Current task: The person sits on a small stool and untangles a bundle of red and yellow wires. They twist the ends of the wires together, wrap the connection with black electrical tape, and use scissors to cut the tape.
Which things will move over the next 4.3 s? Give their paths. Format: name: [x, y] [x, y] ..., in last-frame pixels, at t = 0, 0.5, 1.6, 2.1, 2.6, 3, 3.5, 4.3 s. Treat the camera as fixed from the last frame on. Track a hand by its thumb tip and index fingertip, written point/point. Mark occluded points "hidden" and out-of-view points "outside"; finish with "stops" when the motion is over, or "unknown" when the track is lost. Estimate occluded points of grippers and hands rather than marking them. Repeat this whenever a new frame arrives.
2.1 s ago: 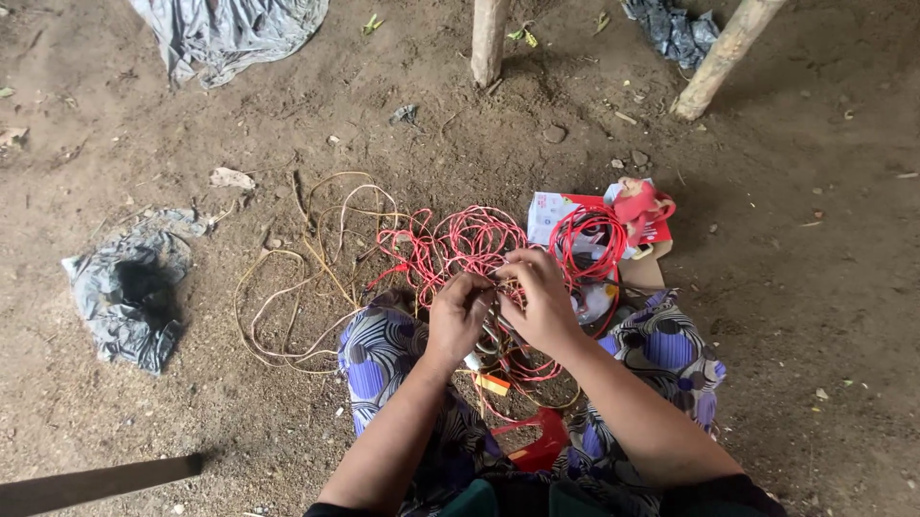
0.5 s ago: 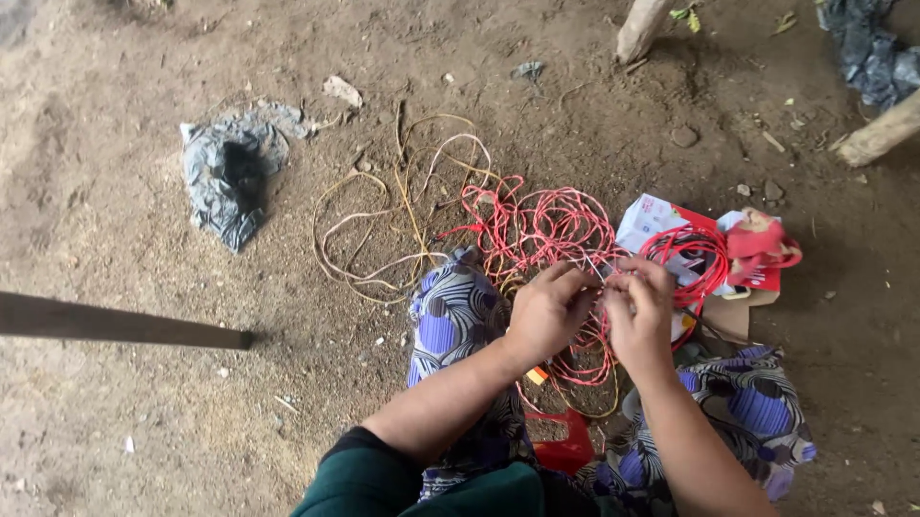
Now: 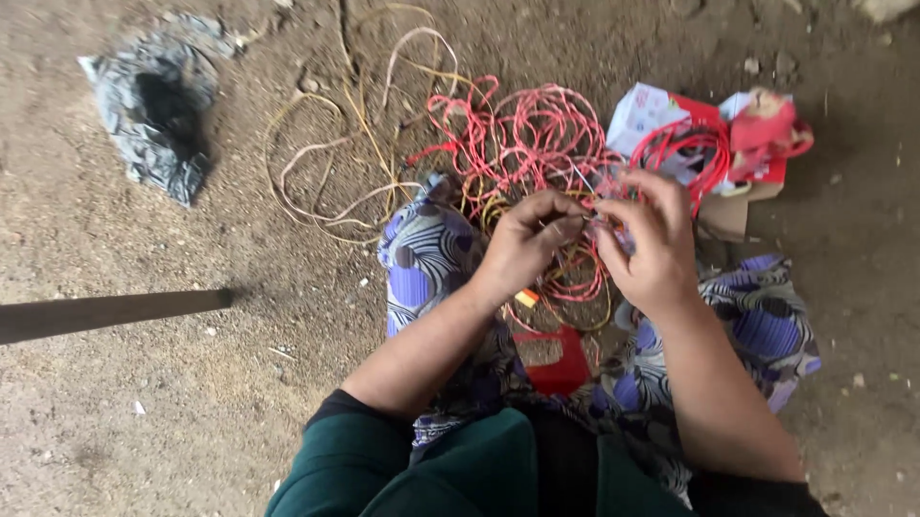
yellow wire: [589, 218] [595, 229] [598, 223] [597, 227] [608, 238] [611, 235] [607, 227] [610, 242]
left hand: [582, 224]/[584, 216] [596, 243]/[596, 229] [587, 228]/[586, 220] [588, 227]/[586, 221] [607, 244]/[605, 239] [608, 245]/[605, 237] [605, 232]/[607, 223] [609, 240]/[611, 238]
right hand: [595, 221]/[597, 201] [607, 222]/[611, 222] [602, 223]/[615, 207] [600, 221]/[608, 232] [613, 225]/[619, 237] [615, 220]/[624, 235] [607, 227]/[617, 231] [608, 238]/[626, 255]

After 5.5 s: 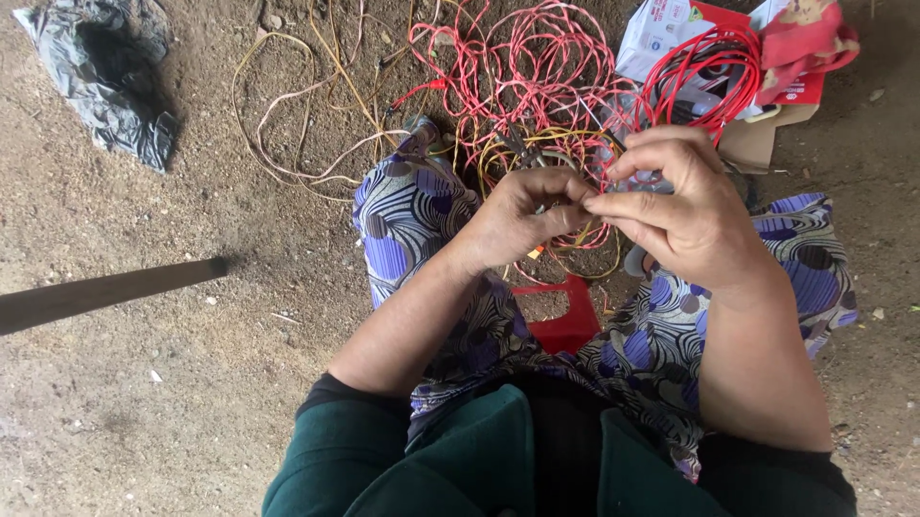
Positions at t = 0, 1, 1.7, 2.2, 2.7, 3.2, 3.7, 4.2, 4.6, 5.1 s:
yellow wire: [589, 215] [585, 204] [578, 197] [585, 199] [584, 195] [586, 186] stops
left hand: [582, 218]/[593, 213] [577, 204]/[566, 169] [574, 196]/[556, 173] [580, 203]/[563, 180] [578, 201]/[567, 180] [580, 191]/[570, 172] [576, 181]/[584, 162] [575, 175]/[587, 163] [570, 173]/[580, 165] [577, 183]/[589, 175]
right hand: [604, 216]/[594, 207] [589, 204]/[612, 186] [598, 192]/[583, 177] [598, 197]/[600, 182] [596, 197]/[589, 170] [593, 179]/[595, 181] [596, 181]/[599, 170] [596, 168]/[605, 178] [583, 178]/[595, 176] [588, 182]/[597, 163]

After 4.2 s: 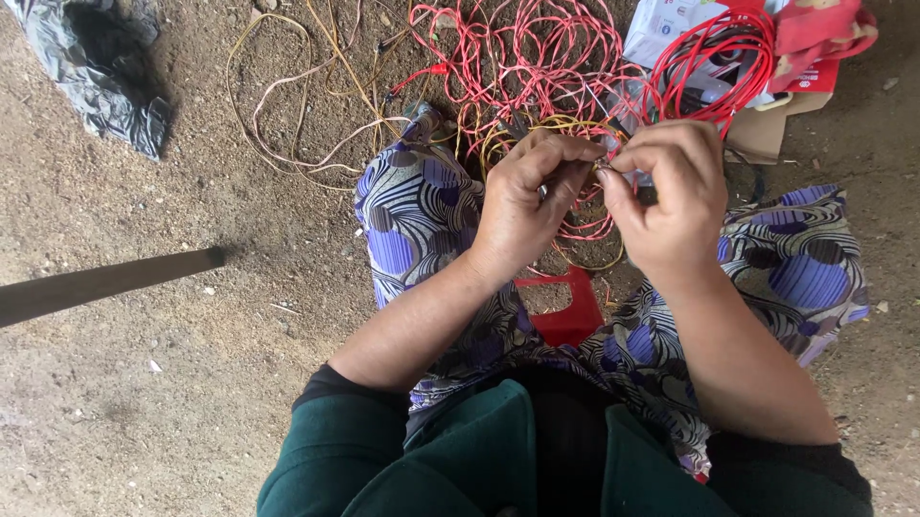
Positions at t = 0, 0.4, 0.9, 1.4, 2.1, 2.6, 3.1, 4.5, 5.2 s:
yellow wire: [597, 168] [593, 169] [598, 173] [599, 172] [598, 169] [598, 168] [592, 167] [583, 182] [602, 236]
left hand: [583, 165]/[596, 153] [578, 163]/[589, 154] [585, 173]/[597, 165] [585, 181]/[576, 154] [587, 172]/[568, 143] [587, 185]/[585, 154] [581, 167]/[559, 141] [555, 153]/[563, 148] [585, 241]/[588, 229]
right hand: [606, 158]/[615, 169] [592, 168]/[604, 166] [597, 172]/[606, 152] [611, 166]/[612, 167] [608, 171]/[602, 155] [613, 171]/[611, 170] [605, 160]/[591, 151] [608, 175]/[593, 194] [620, 254]/[623, 243]

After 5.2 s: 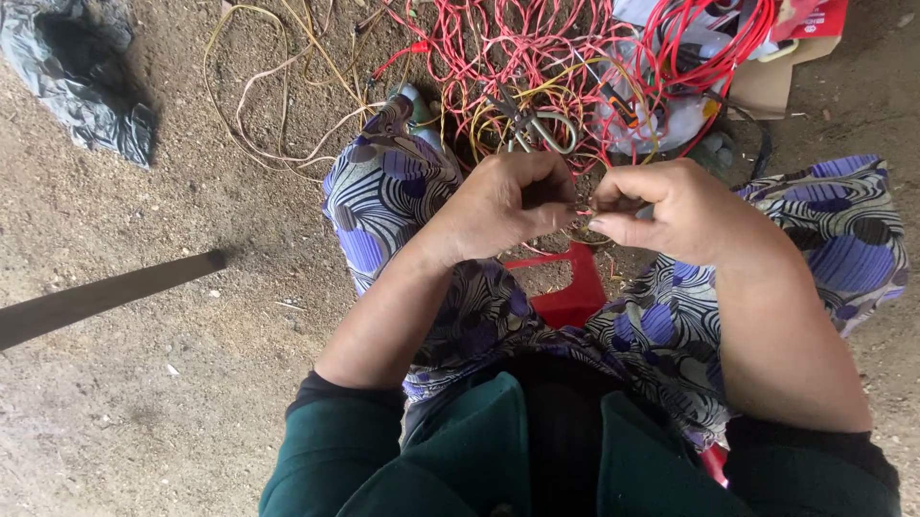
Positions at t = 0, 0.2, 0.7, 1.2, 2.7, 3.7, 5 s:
yellow wire: [584, 213] [594, 216] [569, 241] [584, 256] [594, 226] [626, 103] [516, 124]
left hand: [564, 220]/[566, 207] [594, 218]/[574, 221] [570, 254]/[563, 257] [585, 270]/[579, 272] [596, 247]/[596, 234] [589, 132]/[580, 142] [548, 154]/[537, 95]
right hand: [606, 230]/[608, 218] [604, 238]/[607, 226] [588, 250]/[588, 256] [589, 266]/[592, 263] [616, 224]/[626, 189] [716, 10]/[709, 21] [579, 178]/[594, 114]

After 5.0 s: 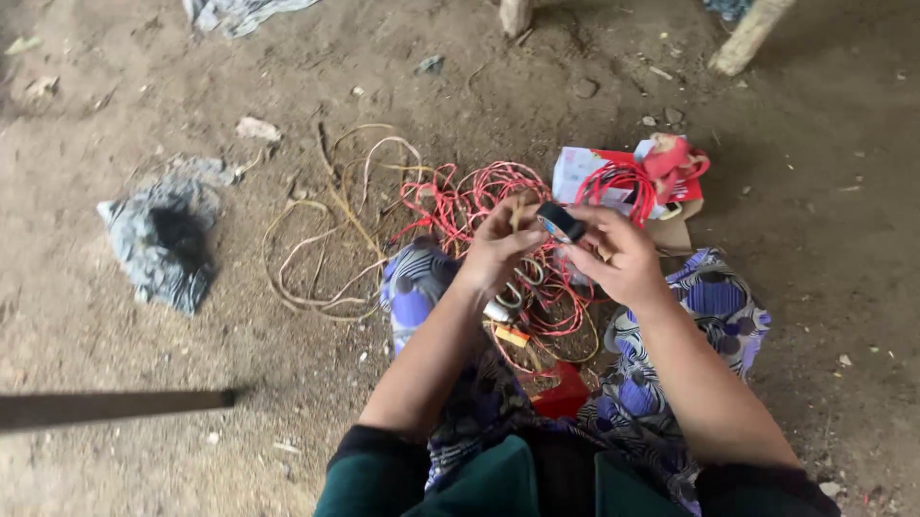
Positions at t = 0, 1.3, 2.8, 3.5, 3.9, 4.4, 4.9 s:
yellow wire: [520, 215] [532, 208] [534, 193] [525, 192] [535, 192] [556, 207] [553, 225]
black electrical tape roll: [559, 223] [549, 248] [554, 235] [544, 227] [551, 231] [597, 275] [588, 272]
left hand: [543, 234]/[534, 199] [559, 243]/[547, 204] [559, 227]/[535, 194] [548, 209]/[528, 187] [558, 218]/[545, 188] [551, 222]/[550, 221] [570, 242]/[563, 233]
right hand: [564, 252]/[573, 210] [571, 246]/[578, 248] [565, 242]/[561, 241] [542, 267]/[535, 267] [570, 255]/[559, 264] [596, 241]/[585, 244] [567, 231]/[565, 226]

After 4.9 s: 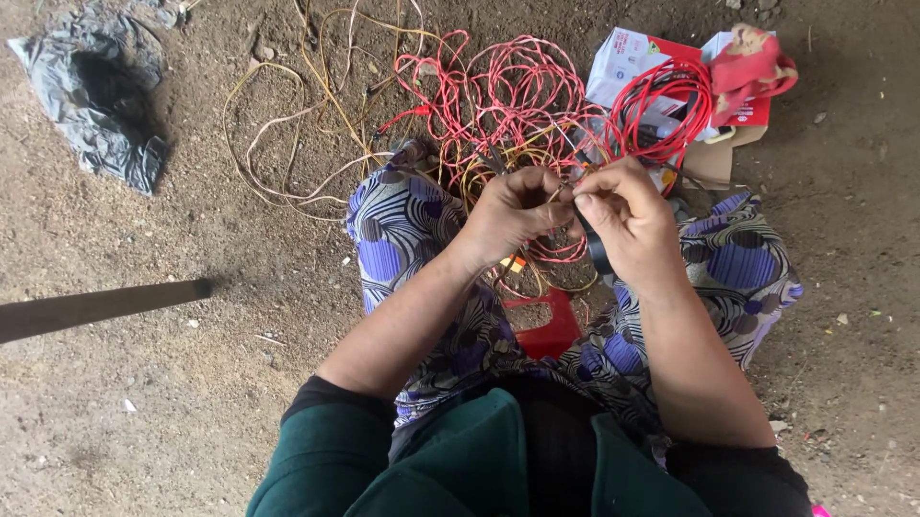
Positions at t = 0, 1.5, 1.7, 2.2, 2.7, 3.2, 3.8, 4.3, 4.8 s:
yellow wire: [561, 191] [568, 180] [571, 180] [560, 186] [559, 183] [578, 183] [580, 183] [576, 186] [579, 208]
black electrical tape roll: [599, 251] [566, 219] [569, 216] [567, 214] [554, 178] [566, 161] [547, 184] [552, 184] [547, 194]
left hand: [579, 212]/[571, 201] [552, 185]/[549, 188] [558, 187]/[555, 182] [561, 196]/[547, 199] [561, 190]/[540, 193] [570, 215]/[560, 204] [557, 186]/[550, 179] [557, 206]/[548, 180] [556, 215]/[534, 186]
right hand: [577, 200]/[575, 194] [560, 202]/[565, 191] [562, 197]/[581, 179] [577, 190]/[567, 184] [573, 188]/[575, 190] [579, 192]/[584, 193] [581, 199]/[584, 196] [575, 200]/[573, 206] [580, 219]/[583, 231]

